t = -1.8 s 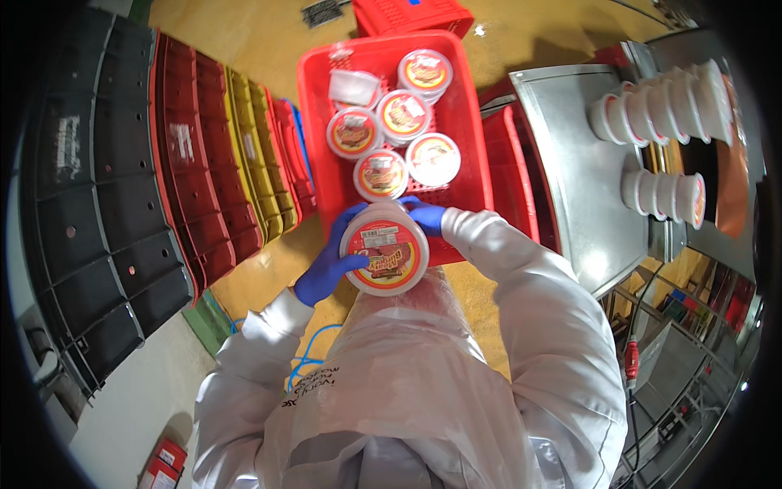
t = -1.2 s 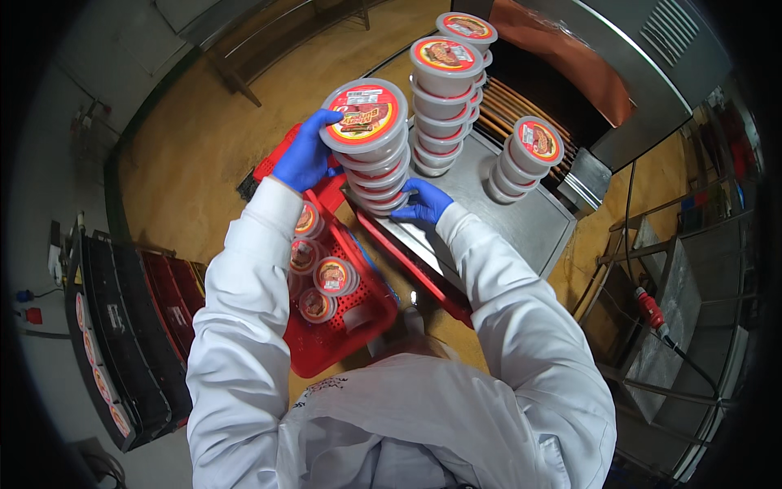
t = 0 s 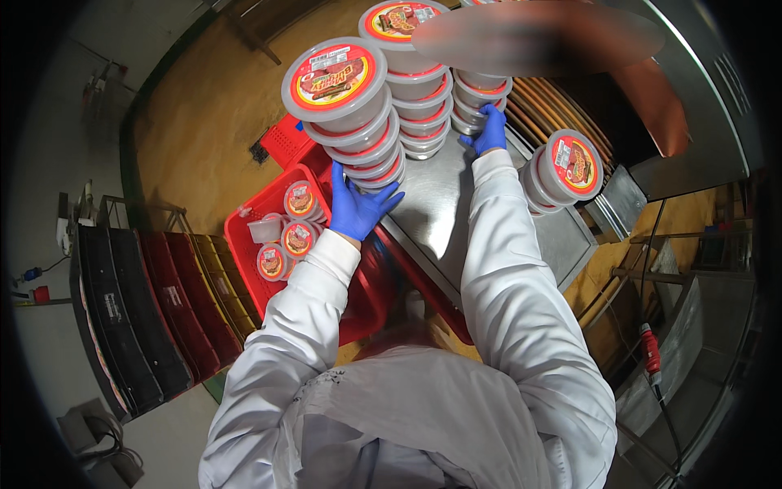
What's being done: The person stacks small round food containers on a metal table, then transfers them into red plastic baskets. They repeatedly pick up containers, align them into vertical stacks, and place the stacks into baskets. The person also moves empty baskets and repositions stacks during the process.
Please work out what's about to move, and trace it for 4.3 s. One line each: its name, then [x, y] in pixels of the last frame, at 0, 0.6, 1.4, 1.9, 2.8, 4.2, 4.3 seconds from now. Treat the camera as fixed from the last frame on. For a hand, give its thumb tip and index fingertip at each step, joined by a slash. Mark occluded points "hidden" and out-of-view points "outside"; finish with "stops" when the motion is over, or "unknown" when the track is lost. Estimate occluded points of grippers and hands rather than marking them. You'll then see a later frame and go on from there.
short stack of red-lidded containers: [328, 265] [328, 265] [343, 264] [336, 272] [630, 139] [546, 56] [546, 56]
short stack of red-lidded containers: [310, 287] [310, 287] [310, 287] [306, 293] [336, 269] [458, 156] [458, 156]
single round food container: hidden [324, 310] [320, 283] [309, 294] [338, 265] [469, 140] [469, 140]
left hand: [336, 159]/[370, 157] [308, 316]/[316, 318] [310, 311]/[313, 309] [311, 299]/[316, 290] [352, 303]/[356, 273] [426, 220]/[424, 198] [399, 236]/[398, 217]
right hand: [483, 106]/[493, 105] [350, 295]/[343, 292] [355, 275]/[350, 272] [353, 276]/[350, 269] [642, 172]/[621, 157] [487, 188]/[506, 179] [448, 209]/[459, 197]

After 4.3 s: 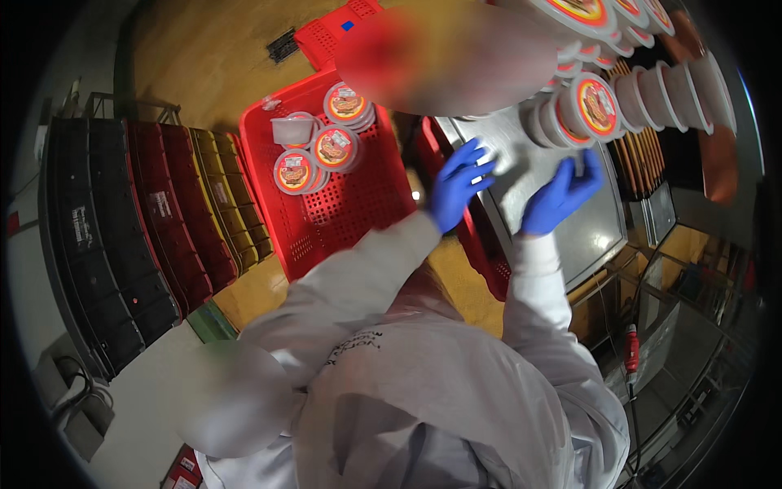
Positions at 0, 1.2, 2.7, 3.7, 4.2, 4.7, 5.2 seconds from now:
short stack of red-lidded containers: [336, 149] [666, 106] [671, 96] [671, 96] [671, 96] [671, 96] hidden
short stack of red-lidded containers: [299, 172] [496, 151] [541, 161] stops
short stack of red-lidded containers: [348, 106] [348, 106] [369, 160] [628, 161] stops
short stack of red-lidded containers: [305, 127] [305, 127] [307, 125] [717, 109] [734, 141] [724, 193] [724, 193]
left hand: [471, 171]/[470, 149] [472, 186]/[490, 170] [310, 142]/[314, 131] [661, 116]/[656, 114] unknown
right hand: [553, 165]/[566, 157] [661, 145]/[636, 118] [392, 168]/[381, 155] unknown

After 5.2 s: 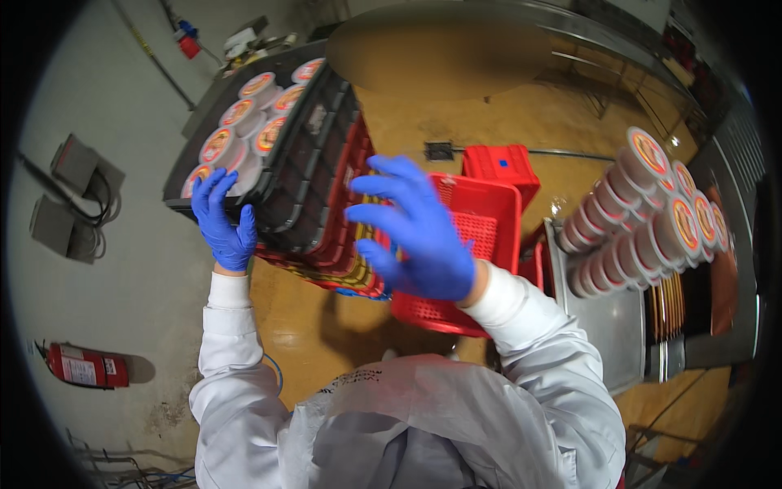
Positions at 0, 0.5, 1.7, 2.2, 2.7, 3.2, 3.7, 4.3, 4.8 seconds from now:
dark gray plastic crate: [279, 147] [293, 173] [345, 219] [384, 173] [397, 197] [381, 208] stops
single round food container: hidden hidden [344, 298] [344, 298] [344, 298] [380, 287] [385, 211] [373, 218] hidden
single round food container: hidden hidden [327, 255] [327, 255] [327, 255] [364, 243] [400, 234] [331, 206] [428, 209]
single round food container: hidden hidden hidden hidden [343, 281] [343, 281] [343, 281] [396, 291] [343, 239]
left hand: [258, 197]/[237, 170] [254, 166]/[236, 136] [258, 225]/[274, 192] [299, 148]/[312, 125] [312, 178]/[324, 147] [348, 262]/[369, 231] [408, 225]/[412, 206] [330, 195]/[330, 181] [410, 149]/[440, 158]
right hand: [370, 246]/[363, 211] [311, 190]/[331, 169] [395, 289]/[421, 247] [459, 178]/[460, 163] [491, 214]/[499, 188] [410, 284]/[389, 258] [441, 222]/[449, 207] [415, 284]/[420, 271] [444, 196]/[456, 198]

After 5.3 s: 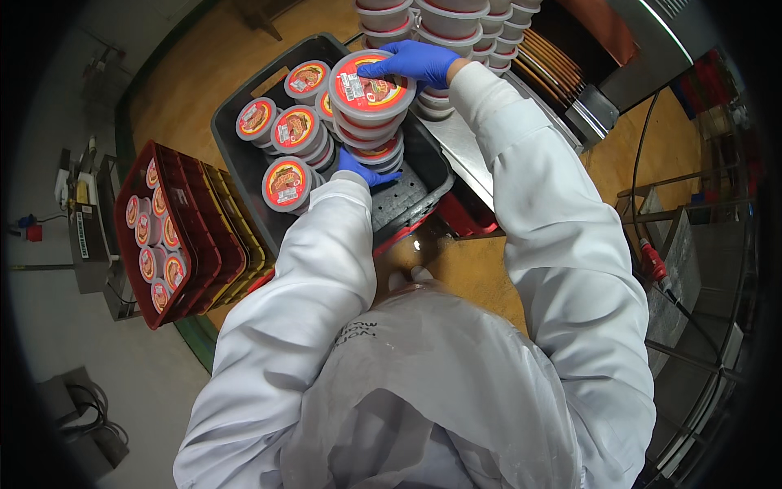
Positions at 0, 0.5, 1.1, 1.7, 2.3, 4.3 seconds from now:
single round food container: [371, 86] [364, 76] outside [551, 20] [558, 18] [558, 18]
stack of red-lidded containers: [371, 141] [369, 134] [529, 60] [516, 72] [546, 58] [546, 58]
stack of red-lidded containers: [338, 229] [338, 229] [338, 229] [338, 229] [331, 229] [508, 101]
stack of red-lidded containers: [290, 185] [290, 185] [290, 185] [290, 185] [290, 185] [525, 47]
left hand: [347, 133]/[376, 135] [347, 132]/[368, 135] [501, 69]/[518, 73] [505, 89]/[503, 106] [245, 255]/[235, 238] [452, 63]/[444, 28]
right hand: [360, 74]/[370, 71] [369, 57]/[378, 68] unknown

